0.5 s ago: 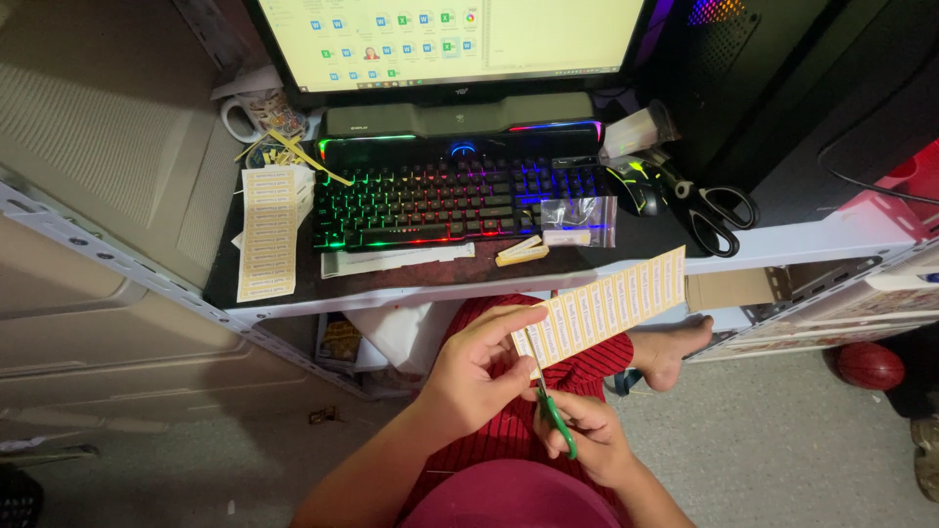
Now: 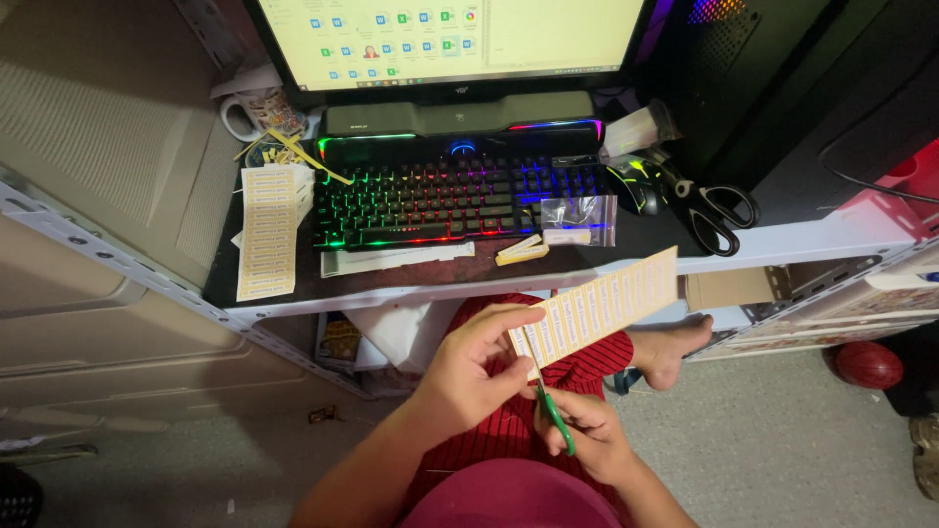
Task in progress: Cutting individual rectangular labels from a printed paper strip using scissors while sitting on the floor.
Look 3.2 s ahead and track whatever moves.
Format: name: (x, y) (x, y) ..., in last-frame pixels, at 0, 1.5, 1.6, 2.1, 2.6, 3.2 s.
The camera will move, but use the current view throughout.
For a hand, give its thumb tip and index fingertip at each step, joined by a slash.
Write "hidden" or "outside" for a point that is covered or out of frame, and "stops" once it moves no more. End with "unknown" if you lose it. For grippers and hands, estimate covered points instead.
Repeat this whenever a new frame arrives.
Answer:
printed label strip: (597, 309) (596, 317) (598, 318) (603, 323) (602, 323) (408, 190)
green-handled scissors: (547, 400) (550, 403) (550, 405) (552, 405) (551, 404) (507, 385)
left hand: (527, 359)/(544, 317) (521, 348)/(554, 332) (522, 350)/(556, 335) (524, 355)/(559, 339) (522, 355)/(557, 339) (360, 273)/(361, 242)
right hand: (545, 430)/(526, 388) (547, 437)/(530, 394) (548, 441)/(529, 395) (553, 440)/(528, 395) (547, 436)/(529, 394) (510, 415)/(510, 388)

